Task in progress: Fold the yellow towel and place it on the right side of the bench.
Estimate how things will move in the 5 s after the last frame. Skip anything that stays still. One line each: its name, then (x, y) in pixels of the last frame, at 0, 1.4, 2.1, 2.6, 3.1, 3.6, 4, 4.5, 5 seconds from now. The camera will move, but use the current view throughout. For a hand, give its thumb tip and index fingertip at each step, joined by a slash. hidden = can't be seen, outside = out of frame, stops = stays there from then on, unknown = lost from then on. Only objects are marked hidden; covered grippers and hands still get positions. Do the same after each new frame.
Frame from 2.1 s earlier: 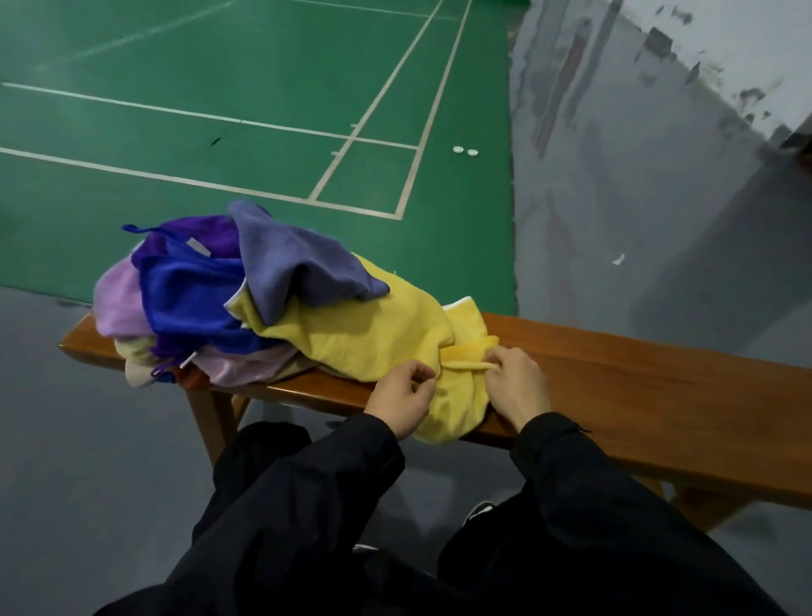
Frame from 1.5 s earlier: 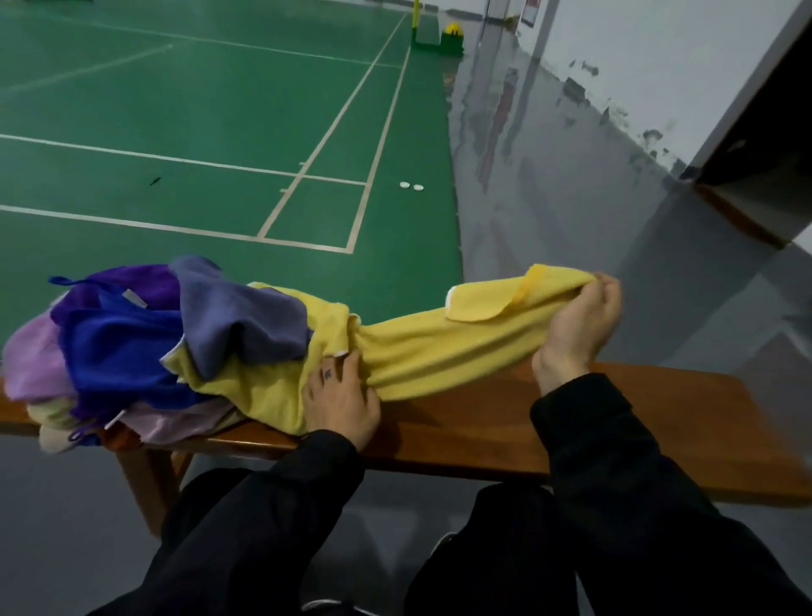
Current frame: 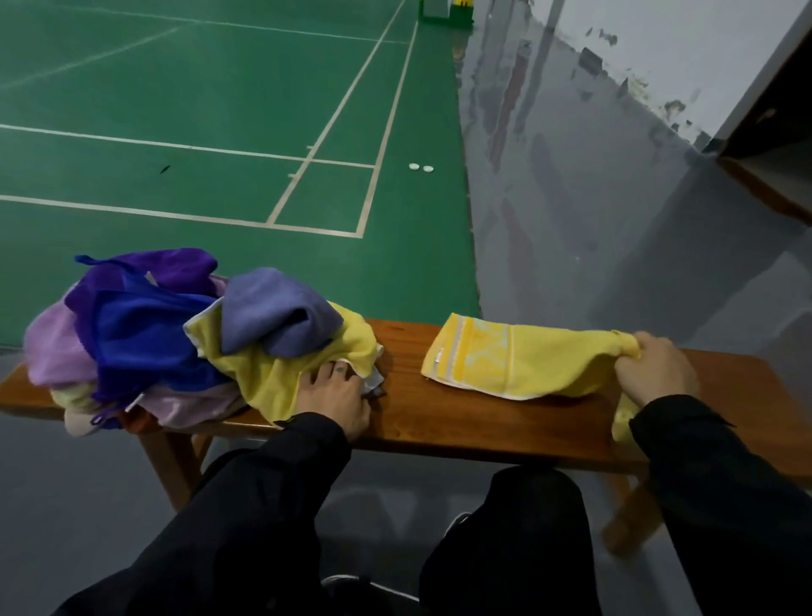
yellow towel with patterned border: (539, 361) (493, 341) (576, 291) (532, 396) (522, 393) (523, 398) (527, 399) (505, 378) (498, 330)
left hand: (364, 396)/(356, 376) (475, 242)/(467, 250) (384, 271)/(391, 256) (381, 442)/(397, 432) (389, 421)/(378, 420) (501, 369)/(511, 353) (509, 361)/(497, 352) (546, 269)/(544, 285) (439, 176)/(447, 195)
right hand: (632, 363)/(627, 364) (579, 322)/(573, 318) (763, 341)/(753, 331) (765, 509)/(745, 489) (717, 403)/(701, 415) (561, 455)/(563, 447) (532, 415)/(555, 450) (529, 449)/(523, 443) (620, 274)/(586, 267)

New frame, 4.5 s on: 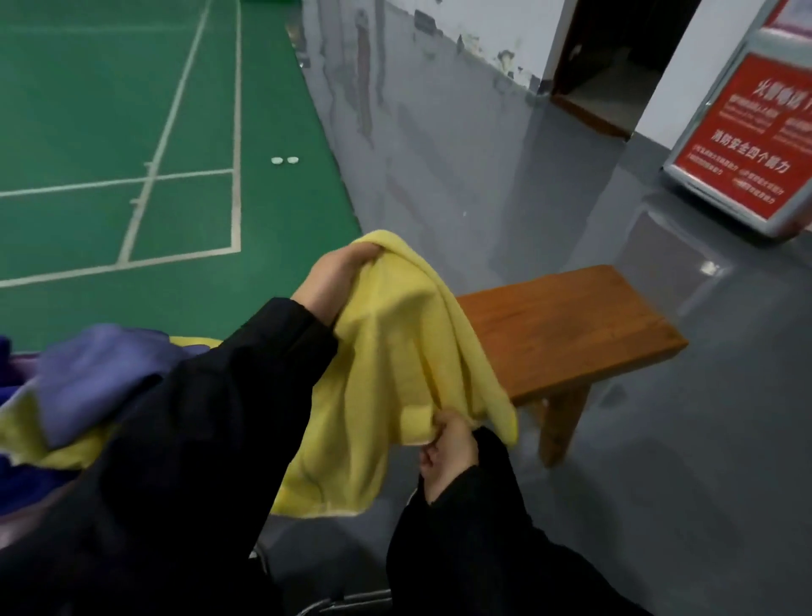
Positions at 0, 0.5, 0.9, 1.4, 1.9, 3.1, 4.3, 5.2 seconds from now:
yellow towel with patterned border: (387, 362) (351, 323) (331, 253) (367, 257) (378, 251) (413, 391) (418, 401) (416, 399)
left hand: (386, 245)/(392, 261) (226, 175)/(249, 194) (166, 162)/(180, 180) (183, 134)/(196, 152) (187, 147)/(189, 158) (325, 477)/(316, 487) (328, 487)/(310, 509) (337, 488)/(321, 474)
right hand: (434, 419)/(427, 416) (446, 233)/(417, 234) (452, 115)/(438, 128) (506, 89)/(499, 100) (530, 108)/(528, 109) (540, 450)/(529, 447) (485, 302)/(487, 308) (504, 405)/(507, 385)

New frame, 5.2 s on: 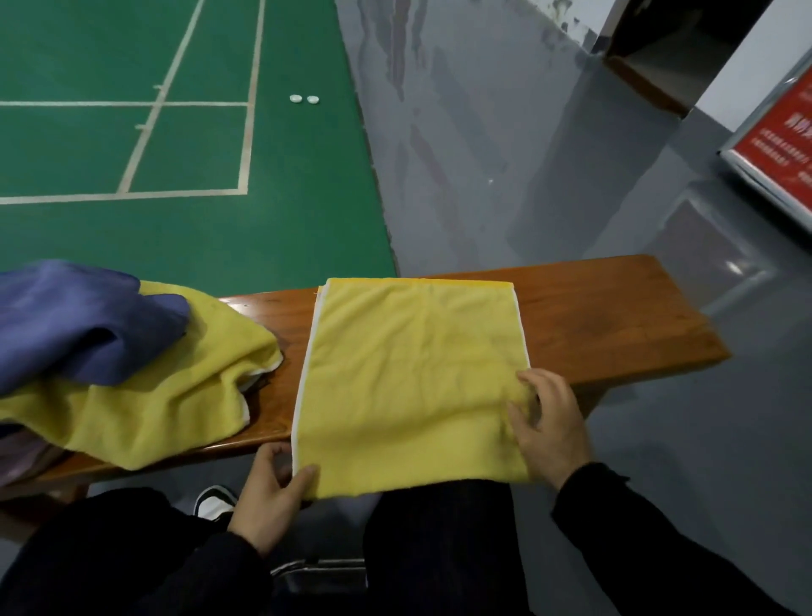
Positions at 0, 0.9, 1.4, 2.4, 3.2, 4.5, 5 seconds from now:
yellow towel with patterned border: (412, 384) (442, 342) (458, 192) (435, 200) (396, 415) (401, 337) (404, 343)
left hand: (313, 470)/(297, 454) (238, 241)/(245, 274) (191, 24)/(220, 66) (185, 20)/(215, 46) (284, 474)/(297, 472) (397, 360)/(382, 321) (337, 341)/(291, 337)
right hand: (511, 404)/(517, 380) (685, 182)/(676, 171) outside outside (550, 430)/(551, 431) (421, 338)/(421, 305) (463, 336)/(466, 311)

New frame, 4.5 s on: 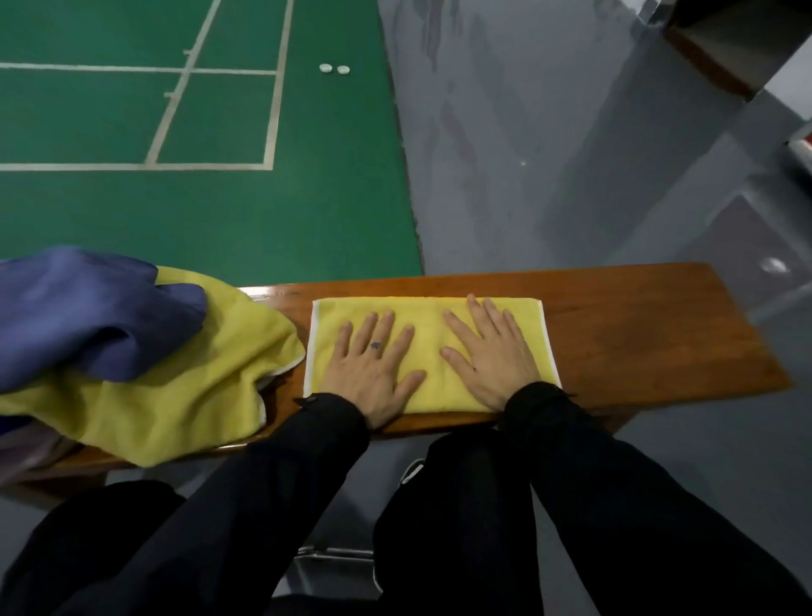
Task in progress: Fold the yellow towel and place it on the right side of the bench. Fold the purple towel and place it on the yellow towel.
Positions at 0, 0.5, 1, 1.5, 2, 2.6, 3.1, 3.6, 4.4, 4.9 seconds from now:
yellow towel with patterned border: (429, 354) (434, 366) (463, 365) (582, 361) (584, 357) (535, 356) (603, 386) (633, 351) (618, 423) (618, 423)
small grayish-purple towel: (95, 314) (95, 314) (95, 314) (95, 314) (95, 314) (95, 314) (95, 314) (95, 314) (99, 305) (165, 234)
left hand: (421, 369)/(407, 324) (358, 343)/(310, 335) (351, 326)/(314, 300) (491, 306)/(472, 244) (501, 338)/(488, 314) (517, 352)/(504, 334) (566, 378)/(553, 344) (547, 357)/(521, 347) (127, 397)/(123, 392) outside/(8, 309)
right hand: (447, 347)/(449, 309) (494, 349)/(498, 319) (571, 332)/(584, 315) (596, 333)/(605, 317) (585, 332)/(583, 320) (525, 344)/(556, 324) (598, 361)/(584, 353) (598, 331)/(607, 297) (105, 359)/(114, 312) (138, 167)/(119, 180)

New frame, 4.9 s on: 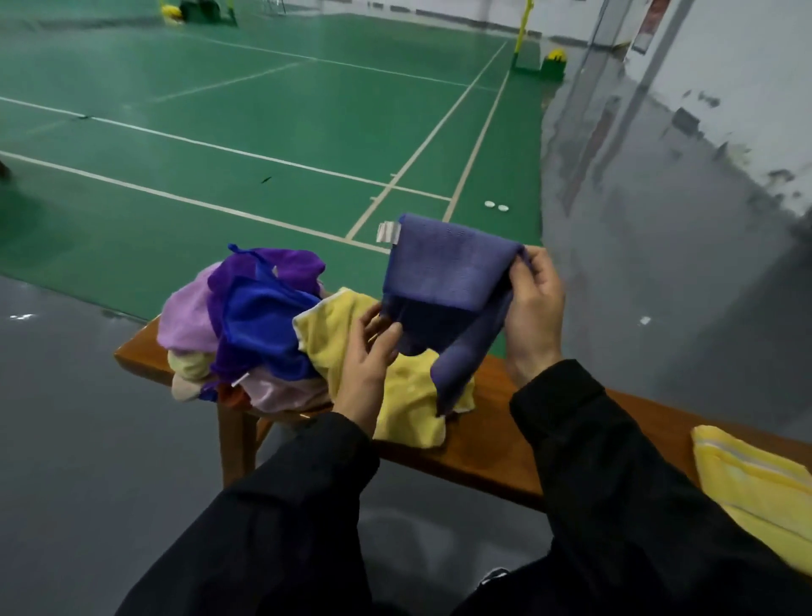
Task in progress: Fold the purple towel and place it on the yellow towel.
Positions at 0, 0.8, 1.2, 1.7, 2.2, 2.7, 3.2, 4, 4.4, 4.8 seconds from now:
small grayish-purple towel: (450, 292) (546, 423) (548, 470) (556, 426) (627, 429) (632, 425) (646, 322) (582, 451) (576, 436) (574, 433)
left hand: (402, 322)/(390, 307) (565, 407)/(583, 407) (516, 391)/(597, 394) (515, 371)/(542, 351) (541, 349)/(516, 346) (530, 333)/(542, 325) (547, 269)/(558, 261) (510, 417)/(509, 420) (510, 383)/(508, 390) (545, 433)/(540, 399)
right hand: (509, 259)/(505, 263) (599, 409)/(581, 327) (559, 447)/(535, 368) (605, 411)/(624, 409) (689, 421)/(692, 401) (699, 419)/(699, 397) (784, 327)/(787, 318) (674, 462)/(669, 462) (653, 423)/(650, 425) (633, 419)/(641, 398)

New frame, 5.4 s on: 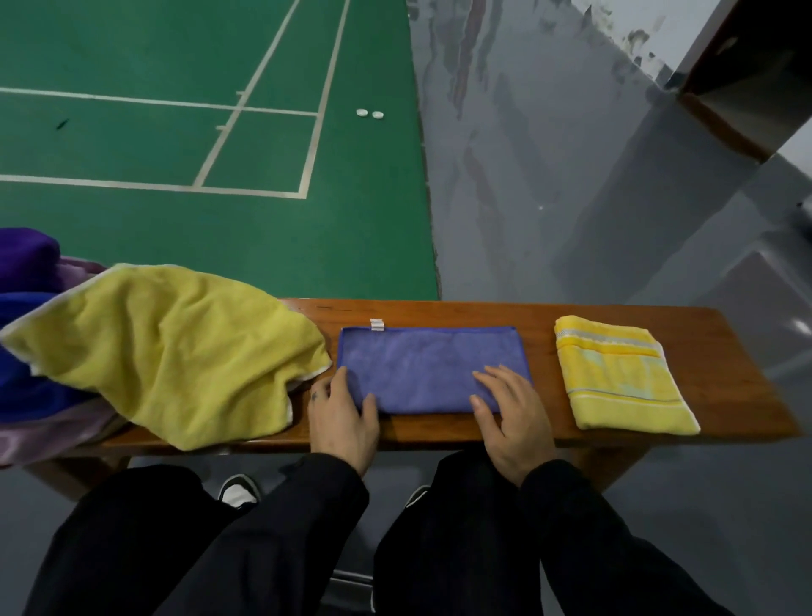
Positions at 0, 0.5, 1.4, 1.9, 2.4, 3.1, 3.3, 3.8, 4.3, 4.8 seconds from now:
small grayish-purple towel: (434, 370) (430, 363) (459, 367) (459, 360) (489, 365) (472, 376) (473, 366) (456, 374) (459, 377) (467, 383)
left hand: (369, 400)/(346, 380) (369, 353)/(363, 346) (433, 363)/(411, 346) (446, 385)/(426, 352) (465, 382)/(427, 343) (461, 388)/(457, 363) (449, 390)/(460, 349) (453, 415)/(440, 385) (439, 389)/(441, 382) (459, 416)/(470, 388)
right hand: (478, 394)/(479, 375) (504, 377)/(503, 370) (508, 371)/(509, 365) (489, 350)/(493, 352) (531, 363)/(538, 360) (497, 372)/(527, 352) (499, 358)/(487, 348) (490, 388)/(498, 372) (516, 362)/(525, 368) (485, 382)/(491, 362)

